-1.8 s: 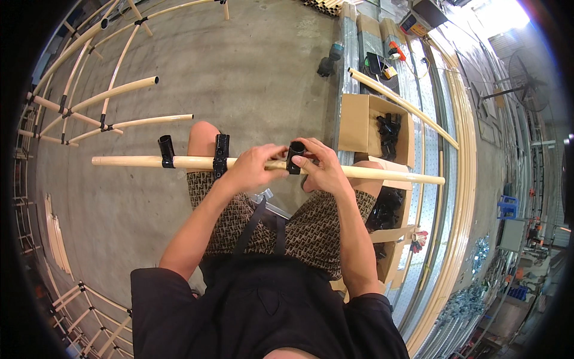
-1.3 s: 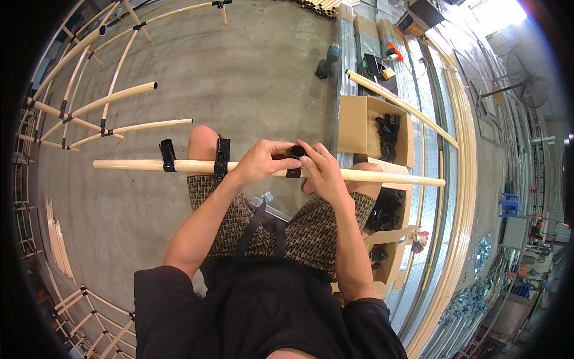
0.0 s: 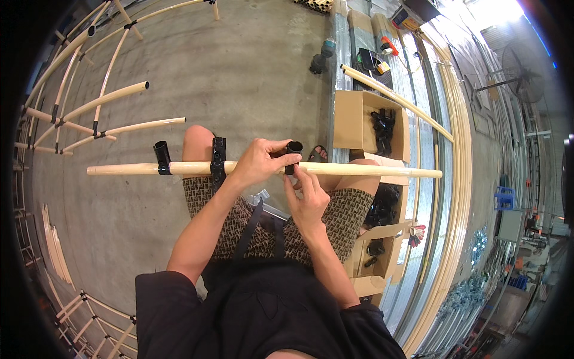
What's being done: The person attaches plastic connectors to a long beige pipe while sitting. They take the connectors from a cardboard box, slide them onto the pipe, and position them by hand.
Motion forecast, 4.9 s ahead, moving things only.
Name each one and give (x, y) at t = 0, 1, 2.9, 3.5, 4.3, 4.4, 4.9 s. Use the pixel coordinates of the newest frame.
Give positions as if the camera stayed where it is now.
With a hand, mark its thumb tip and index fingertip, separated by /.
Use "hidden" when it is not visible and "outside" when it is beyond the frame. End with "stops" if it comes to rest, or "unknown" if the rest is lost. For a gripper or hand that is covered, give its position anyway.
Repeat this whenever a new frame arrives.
long beige pipe: (267, 168) (282, 165) (285, 162) (295, 162) (291, 165) (298, 167) (304, 169)
short black pipe connector: (292, 157) (289, 150) (277, 146) (283, 147) (276, 154) (281, 154) (282, 158)
left hand: (298, 156)/(296, 148) (292, 147)/(291, 150) (277, 138)/(280, 138) (281, 138)/(284, 140) (287, 152)/(279, 149) (292, 155)/(281, 150) (292, 161)/(278, 153)
right hand: (288, 178)/(298, 168) (289, 163)/(296, 159) (282, 165)/(287, 166) (285, 169)/(290, 168) (402, 230)/(400, 228) (386, 248)/(382, 249) (361, 246)/(361, 251)

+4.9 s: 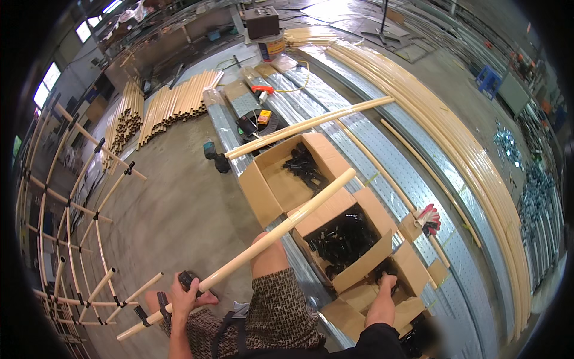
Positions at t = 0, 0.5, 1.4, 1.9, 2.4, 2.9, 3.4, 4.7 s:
long beige pipe: (213, 279) (190, 293) (193, 306) (188, 306) (183, 308) (186, 305) (189, 306) (184, 307)
short black pipe connector: (188, 283) (187, 278) (182, 301) stops
short black pipe connector: hidden (380, 274) (355, 262) (206, 287) (190, 290) (189, 299) (188, 300) (192, 298)
left hand: (194, 281)/(186, 280) (193, 280)/(183, 280) (193, 306)/(179, 291) (189, 300)/(184, 291) (187, 295)/(183, 286) (186, 294)/(182, 286) (184, 294)/(182, 287) (191, 295)/(186, 289)
right hand: (380, 273)/(384, 276) (382, 274)/(382, 276) (352, 265)/(353, 249) (204, 292)/(203, 279) (197, 302)/(183, 282) (192, 305)/(176, 291) (190, 307)/(174, 293) (194, 303)/(180, 293)

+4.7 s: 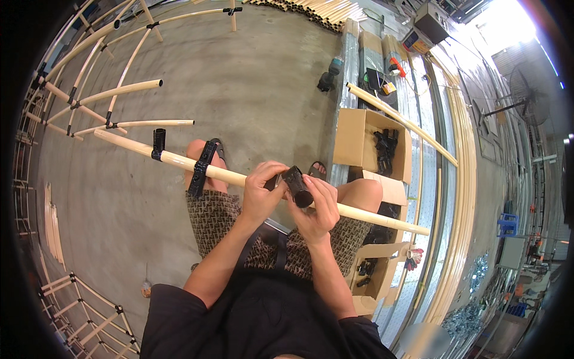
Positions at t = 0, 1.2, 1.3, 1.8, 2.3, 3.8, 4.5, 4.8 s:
long beige pipe: (265, 187) (273, 177) (277, 174) (274, 161) (260, 155) (246, 165) (280, 188) (288, 190)
short black pipe connector: (271, 182) hidden hidden hidden hidden hidden (260, 175) (266, 173)
short black pipe connector: (297, 187) (261, 166) (240, 150) (236, 138) (236, 133) (231, 143) (270, 168) (278, 170)
long black cross connector: hidden hidden hidden hidden hidden (315, 320) (366, 320) (410, 253)
left hand: (288, 181)/(288, 171) (252, 155)/(255, 145) (249, 144)/(252, 138) (246, 130)/(248, 126) (243, 126)/(245, 124) (234, 137)/(234, 132) (272, 162)/(268, 161) (275, 164)/(275, 162)
right hand: (294, 193)/(307, 177) (276, 190)/(298, 170) (303, 204)/(328, 187) (334, 322)/(333, 322) (324, 315)/(324, 314) (325, 314)/(324, 316) (367, 319)/(363, 320) (417, 256)/(409, 255)

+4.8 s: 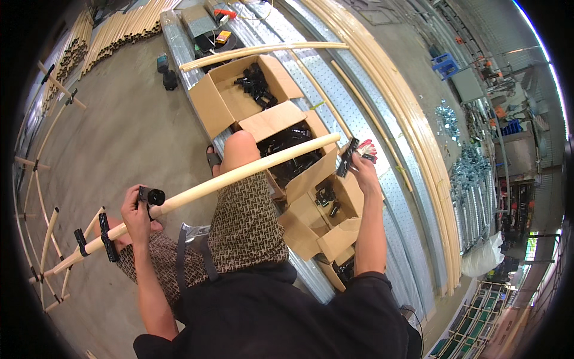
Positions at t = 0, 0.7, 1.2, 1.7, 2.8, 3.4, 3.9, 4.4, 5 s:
short black pipe connector: (152, 196) (162, 195) (163, 196) (167, 195) (165, 197) (167, 195) (167, 196) stops
long black cross connector: (347, 157) (349, 135) (349, 136) (352, 135) (350, 133) (357, 137) (352, 138) (355, 139) (355, 121)
right hand: (356, 155)/(349, 159) (354, 129)/(351, 133) (353, 128)/(350, 133) (354, 126)/(351, 131) (347, 144)/(351, 139) (359, 130)/(356, 131) (357, 131)/(352, 133) (360, 132)/(354, 134) (361, 116)/(353, 122)

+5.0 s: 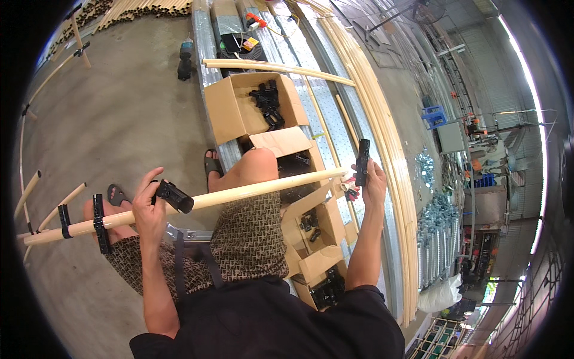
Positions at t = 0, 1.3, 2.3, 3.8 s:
long beige pipe: (184, 205) (144, 215) stops
short black pipe connector: (174, 197) (144, 229) hidden hidden
long black cross connector: (362, 162) (175, 241) (185, 260) (202, 232)
left hand: (161, 190)/(164, 186) (151, 212)/(167, 207) (177, 303)/(176, 288) (196, 256)/(184, 241)
right hand: (369, 160)/(360, 163) (193, 247)/(189, 237) (199, 264)/(197, 255) (203, 238)/(194, 236)

